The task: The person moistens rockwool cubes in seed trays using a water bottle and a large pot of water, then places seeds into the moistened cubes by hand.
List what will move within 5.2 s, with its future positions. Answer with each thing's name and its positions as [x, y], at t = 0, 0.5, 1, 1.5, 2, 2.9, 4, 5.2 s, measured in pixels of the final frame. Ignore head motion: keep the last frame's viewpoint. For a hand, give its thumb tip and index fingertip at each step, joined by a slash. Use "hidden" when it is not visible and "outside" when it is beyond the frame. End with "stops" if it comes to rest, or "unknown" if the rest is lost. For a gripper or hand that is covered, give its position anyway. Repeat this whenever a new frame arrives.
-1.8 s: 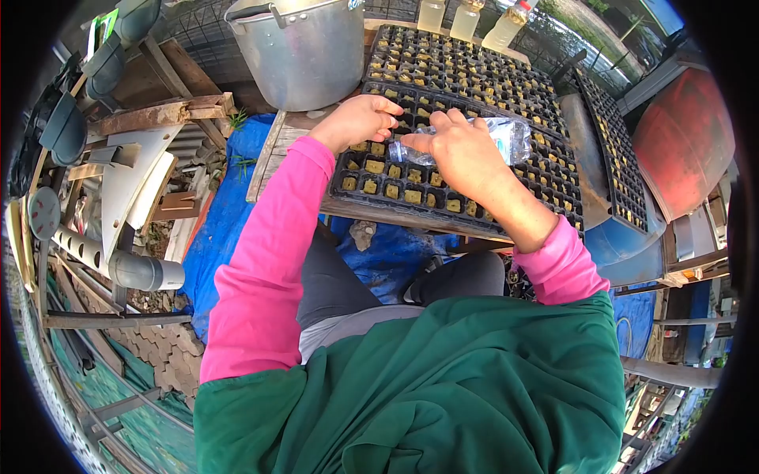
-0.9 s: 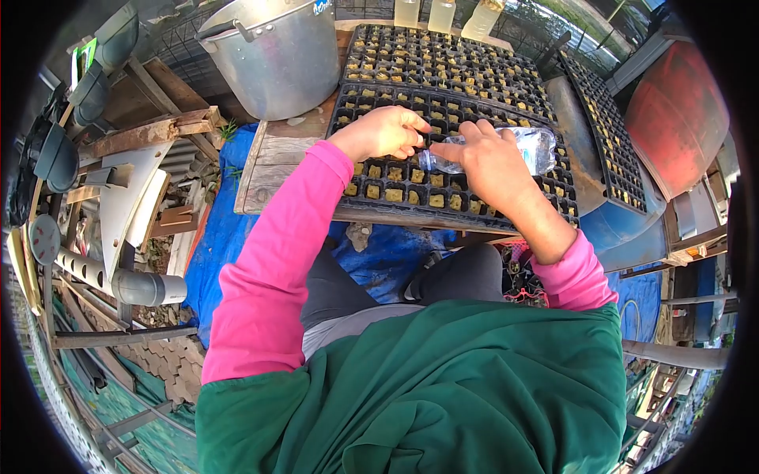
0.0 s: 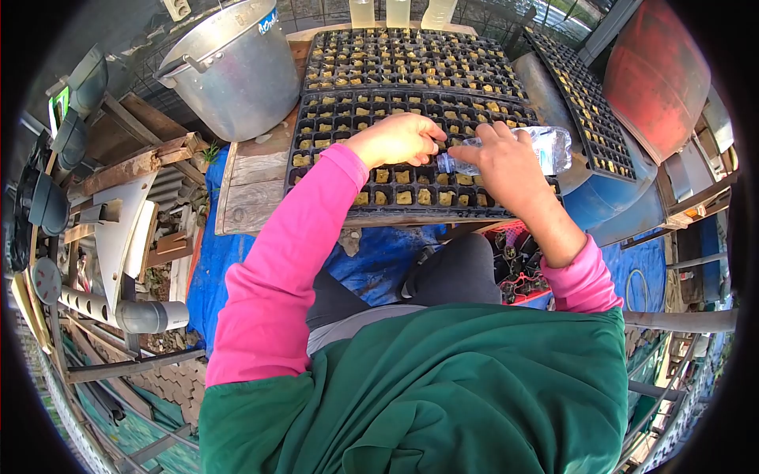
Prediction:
clear plastic water bottle with blue cap: [517, 154] [544, 157] [563, 159] [583, 168] [600, 178] [622, 190] outside [214, 50]
large aluminium pot: [234, 72] [234, 72] [234, 72] [234, 72] [234, 72] [234, 72] [234, 72] [220, 66]
left hand: [434, 149]/[441, 140] [465, 154]/[469, 146] [486, 159]/[490, 152] [507, 166]/[511, 161] [524, 170]/[527, 165] [556, 176]/[557, 165] [217, 11]/[214, 5] [181, 90]/[195, 90]
right hand: [477, 161]/[459, 152] [503, 164]/[486, 157] [522, 163]/[507, 156] [546, 171]/[529, 160] [560, 173]/[555, 171] [587, 180]/[584, 177] outside [216, 45]/[218, 20]

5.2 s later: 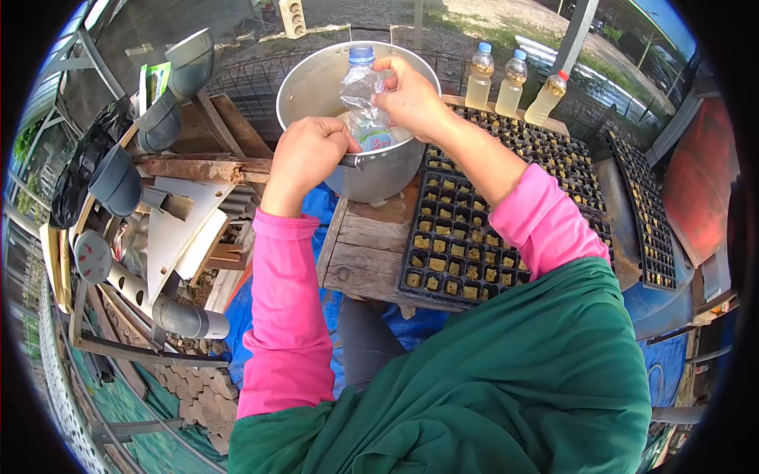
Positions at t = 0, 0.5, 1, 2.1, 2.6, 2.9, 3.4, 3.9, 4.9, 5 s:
clear plastic water bottle with blue cap: [366, 104] [364, 142] hidden [320, 137] [323, 142] [323, 146] hidden hidden hidden hidden
left hand: [337, 141]/[347, 145] [334, 163]/[342, 164] [332, 165]/[343, 168] [337, 172]/[345, 176] stops
right hand: [373, 101]/[374, 70] [344, 137]/[324, 128] [349, 163]/[343, 156] [329, 145]/[317, 128] [334, 156]/[319, 134] [333, 150]/[311, 137] unknown

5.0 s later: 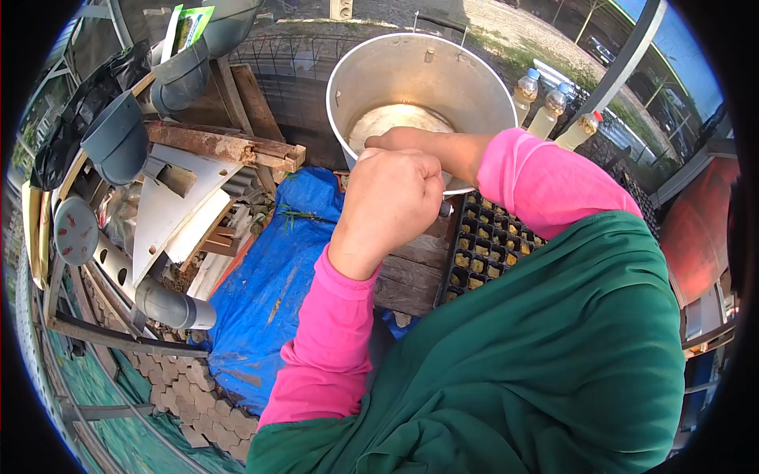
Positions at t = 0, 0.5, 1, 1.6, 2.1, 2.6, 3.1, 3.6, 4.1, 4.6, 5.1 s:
clear plastic water bottle with blue cap: hidden hidden [407, 86] [468, 32] [531, 63] [595, 160] [600, 218] [603, 245] [588, 245] [566, 254] [550, 248]
large aluminium pot: [421, 114] [421, 115] [418, 119] [414, 126] [422, 126] [415, 125] [425, 130] [422, 129] [432, 134] [424, 138] [424, 138]
left hand: [425, 177]/[429, 184] [426, 170]/[429, 177] [425, 149]/[427, 155] [415, 96]/[420, 108] [418, 93]/[423, 111] [410, 83]/[411, 97] [469, 115]/[444, 113] [464, 114]/[452, 110] [467, 125]/[474, 106] [476, 219]/[472, 204] [456, 245]/[458, 226]

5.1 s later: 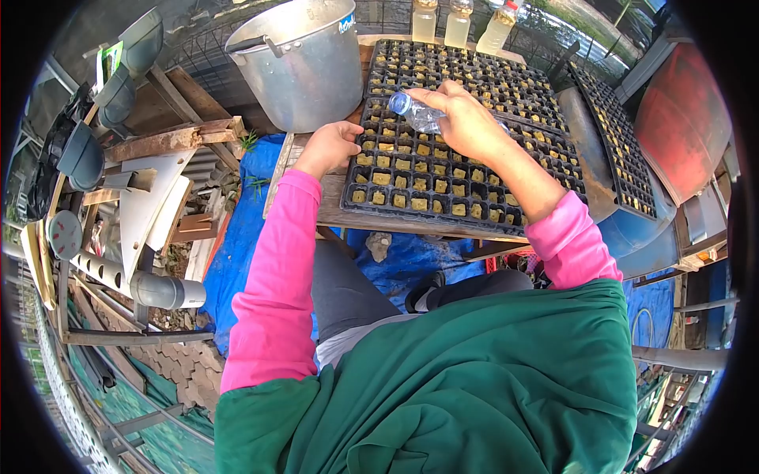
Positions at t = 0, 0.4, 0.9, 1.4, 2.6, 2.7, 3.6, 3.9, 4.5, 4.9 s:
clear plastic water bottle with blue cap: [442, 120] [439, 123] [435, 125] [434, 123] [433, 123] [433, 123] [430, 128] [433, 129] [449, 135] [449, 136]
left hand: [357, 148]/[360, 133] [357, 152]/[362, 134] [358, 151]/[364, 139] [358, 151]/[364, 141] [358, 151]/[364, 142] [358, 151]/[365, 142] [361, 149]/[362, 145] [361, 150]/[362, 147] [372, 152]/[373, 150] [375, 152]/[375, 150]
right hand: [447, 116]/[412, 91] [438, 123]/[404, 102] [433, 129]/[397, 108] [428, 127]/[394, 111] [418, 123]/[392, 114] [418, 124]/[392, 114] [419, 131]/[385, 119] [416, 133]/[388, 122] [440, 140]/[403, 123] [441, 140]/[403, 124]

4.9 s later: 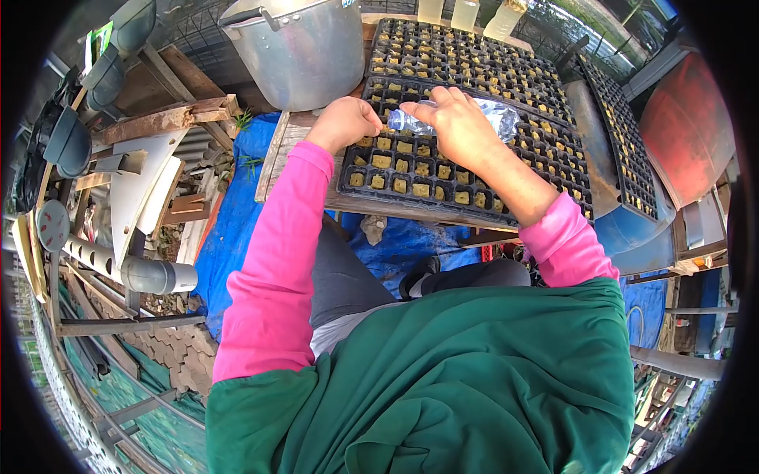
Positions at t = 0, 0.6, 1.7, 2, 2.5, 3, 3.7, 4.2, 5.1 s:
clear plastic water bottle with blue cap: [455, 120] [471, 125] [481, 131] [484, 133] [495, 135] [509, 140] [521, 147] [530, 149] [545, 157]
right hand: [446, 124]/[407, 105] [458, 128]/[428, 111] [465, 131]/[439, 115] [472, 133]/[444, 114] [482, 136]/[454, 116] [497, 142]/[471, 120] [509, 147]/[484, 123] [517, 149]/[492, 124] [535, 157]/[512, 131]

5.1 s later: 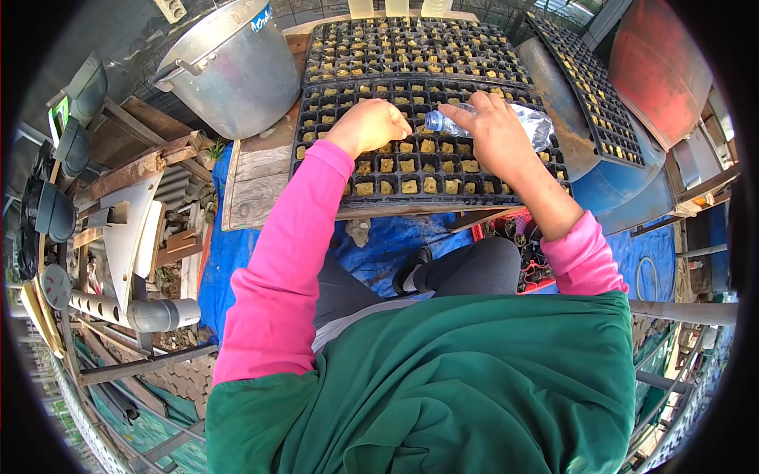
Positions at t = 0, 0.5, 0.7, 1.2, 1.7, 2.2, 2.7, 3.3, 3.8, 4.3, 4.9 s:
clear plastic water bottle with blue cap: [490, 124] [503, 128] [508, 130] [519, 133] [529, 136] [540, 140] [549, 146] [556, 150] [558, 152] [565, 155] [573, 160]
left hand: [400, 135]/[404, 131] [409, 135]/[413, 131] [412, 135]/[415, 132] [421, 136]/[424, 132] [427, 135]/[430, 130] [437, 134]/[440, 130] [445, 135]/[448, 132] [453, 137]/[454, 134] [455, 138]/[456, 133] [460, 139]/[462, 135] [465, 141]/[467, 137]
right hand: [478, 127]/[447, 106] [492, 130]/[462, 107] [497, 132]/[468, 108] [508, 134]/[481, 109] [518, 137]/[491, 111] [528, 140]/[504, 113] [538, 148]/[517, 119] [545, 148]/[523, 123] [547, 151]/[525, 124] [554, 156]/[535, 126] [563, 157]/[545, 130]

